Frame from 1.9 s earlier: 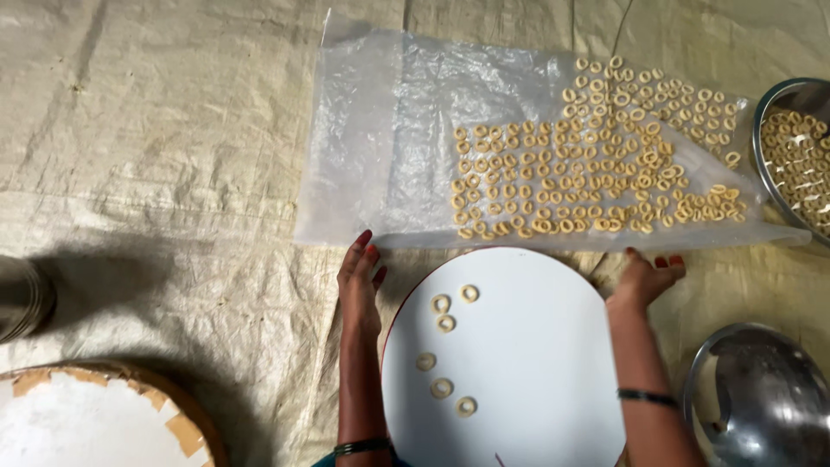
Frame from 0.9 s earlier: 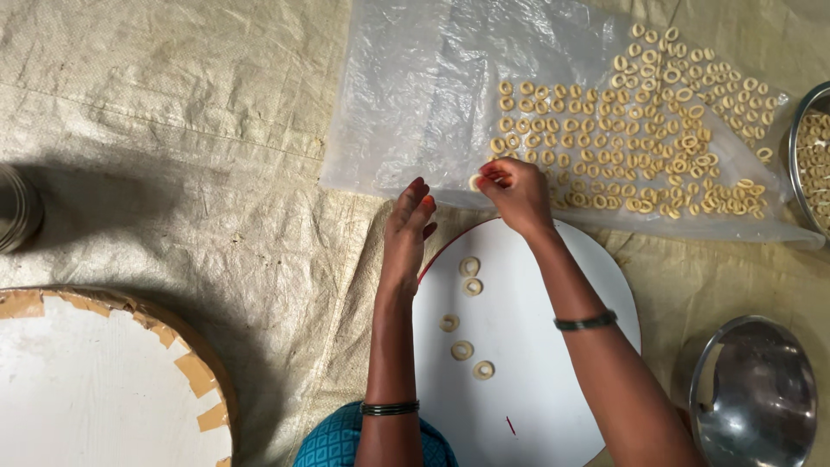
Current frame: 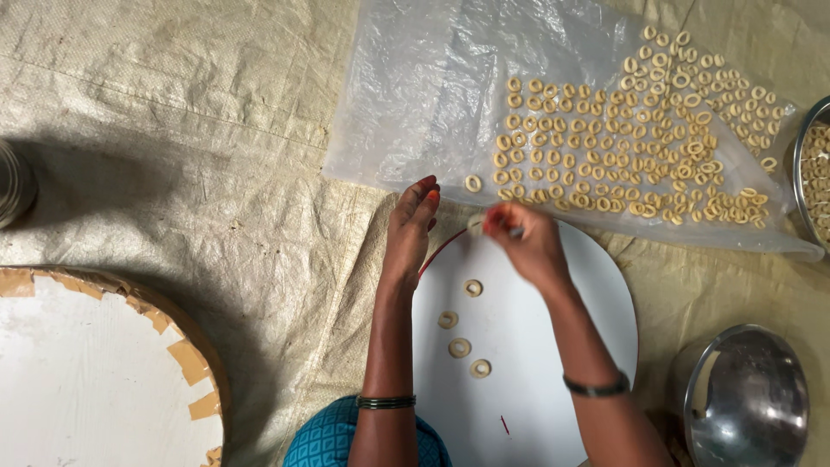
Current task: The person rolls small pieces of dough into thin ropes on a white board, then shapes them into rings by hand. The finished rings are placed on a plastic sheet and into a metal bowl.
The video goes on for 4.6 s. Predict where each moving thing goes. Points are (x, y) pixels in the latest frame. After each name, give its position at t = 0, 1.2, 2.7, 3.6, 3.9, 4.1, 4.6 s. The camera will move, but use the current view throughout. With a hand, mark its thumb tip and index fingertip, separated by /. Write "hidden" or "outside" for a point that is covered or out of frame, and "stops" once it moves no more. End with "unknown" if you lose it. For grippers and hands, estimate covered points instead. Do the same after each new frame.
pale dough ring: (476, 226) (488, 159) stops
pale dough ring: (473, 288) (473, 299) (491, 138) stops
pale dough ring: (447, 320) (447, 320) (470, 268) (493, 119) stops
pale dough ring: (459, 348) (459, 348) (459, 348) (459, 348) (459, 348) (459, 348) (480, 340)
right hand: (484, 226)/(486, 219) (477, 296)/(478, 290) (475, 271)/(476, 260) (525, 276)/(524, 265) (529, 342)/(532, 321) (485, 363)/(497, 329) (482, 342)/(489, 329)

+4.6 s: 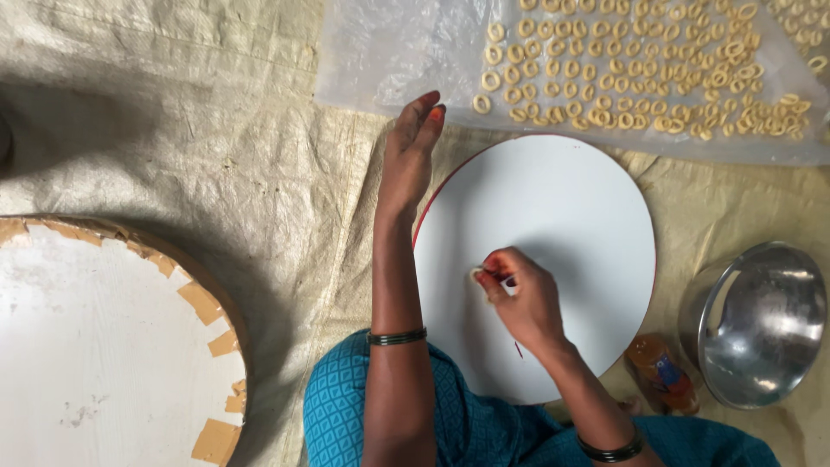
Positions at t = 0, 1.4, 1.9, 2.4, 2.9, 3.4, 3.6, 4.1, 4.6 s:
pale dough ring: (477, 274) outside stops
pale dough ring: (486, 296) (486, 296) (491, 270) outside outside outside outside outside outside
left hand: (438, 110)/(436, 93) (448, 99)/(444, 74) (448, 107)/(443, 84) (445, 94)/(439, 77) (444, 87)/(437, 71) (447, 86)/(439, 72) (448, 80)/(439, 68) (445, 84)/(435, 71) (443, 84)/(433, 72)
right hand: (478, 276)/(486, 263) (521, 202)/(518, 190) (497, 273)/(496, 263) outside outside outside outside outside outside

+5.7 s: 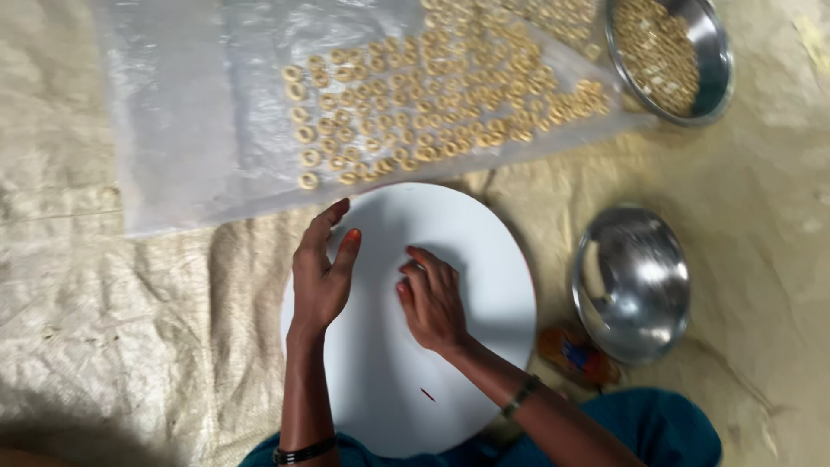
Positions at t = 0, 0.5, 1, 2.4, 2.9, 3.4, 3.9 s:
thick dough log: (593, 270) (593, 270) (593, 270) (660, 289) (595, 307) (624, 319) (676, 304)
left hand: (354, 233)/(343, 204) (424, 386)/(380, 295) (428, 397)/(386, 302) (432, 418)/(398, 318) (586, 306)/(542, 277) (600, 318)/(597, 315) (578, 312)/(575, 307)
right hand: (403, 284)/(405, 269) (405, 271)/(409, 255) (443, 274)/(446, 254) (668, 302)/(646, 274) (599, 324)/(586, 290) (606, 333)/(600, 309) (664, 304)/(663, 288)

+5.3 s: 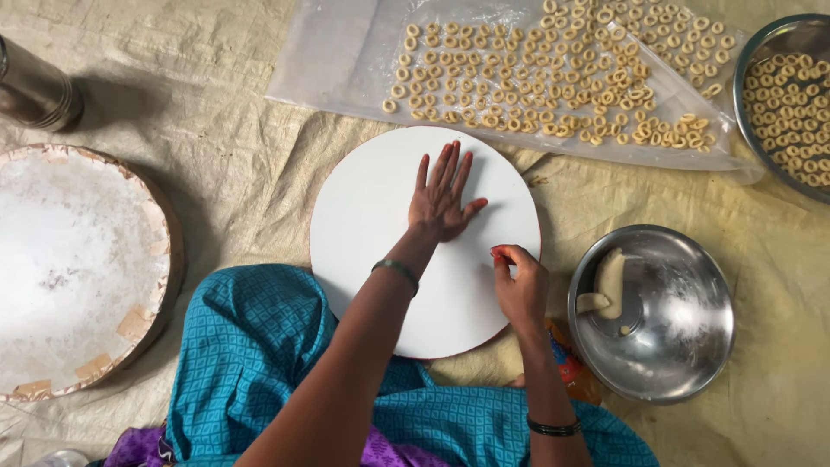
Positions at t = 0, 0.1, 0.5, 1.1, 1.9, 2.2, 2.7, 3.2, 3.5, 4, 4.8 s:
small dough piece: hidden hidden hidden hidden hidden (447, 225) (431, 284) (444, 220) (432, 271) (438, 227) (398, 264)
left hand: (484, 197)/(464, 151) (480, 192)/(463, 145) (451, 301)/(437, 250) (472, 183)/(446, 136) (461, 235)/(444, 186) (469, 180)/(444, 135) (436, 312)/(422, 259) (458, 175)/(427, 133) (441, 281)/(419, 231) (442, 194)/(415, 151) (458, 306)/(447, 254)

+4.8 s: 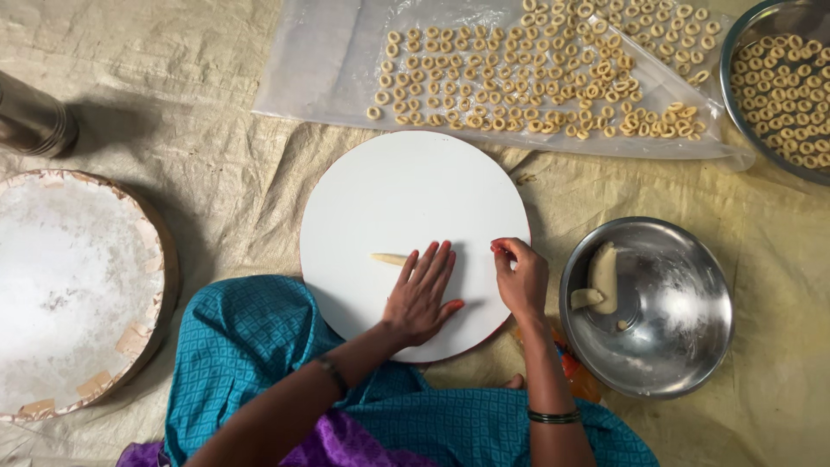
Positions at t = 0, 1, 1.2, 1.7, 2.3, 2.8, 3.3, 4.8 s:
small dough piece: (401, 261) (408, 269) (404, 238) (406, 236) (455, 249) (452, 250) (409, 256) (463, 244)
left hand: (462, 299)/(450, 249) (468, 317)/(457, 264) (475, 265)/(470, 214) (482, 239)/(453, 190) (460, 237)/(438, 185) (463, 241)/(453, 191) (489, 280)/(470, 225) (457, 262)/(456, 235)

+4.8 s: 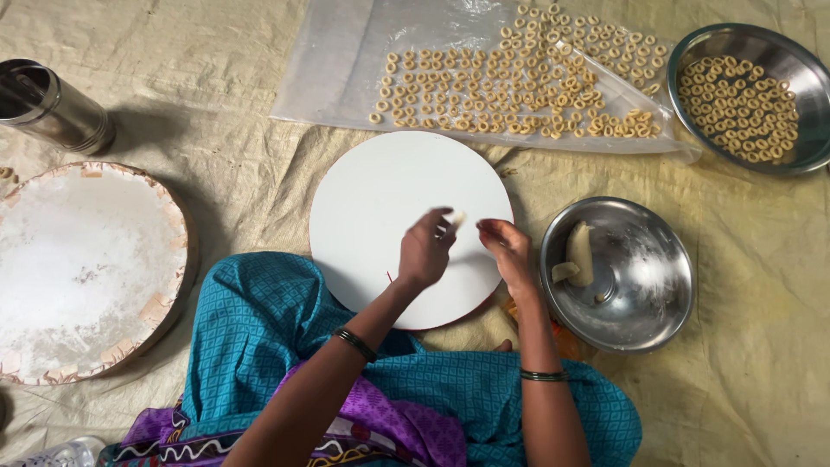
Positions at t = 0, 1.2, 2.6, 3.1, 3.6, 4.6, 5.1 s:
small dough piece: (454, 222) (471, 238) (416, 224) (412, 216) (413, 226) (390, 234) (395, 194)
thin tapered dough piece: hidden (493, 240) (500, 214) (591, 225) (592, 244) stops
left hand: (449, 237)/(448, 215) (466, 243)/(462, 244) (420, 215)/(424, 238) (414, 222)/(410, 214) (420, 247)/(411, 208) (440, 274)/(422, 233) (459, 173)/(434, 139)
right hand: (481, 232)/(479, 223) (471, 248)/(470, 234) (502, 217)/(502, 209) (605, 226)/(620, 211) (530, 207)/(525, 197) (488, 226)/(481, 217) (491, 226)/(483, 217)

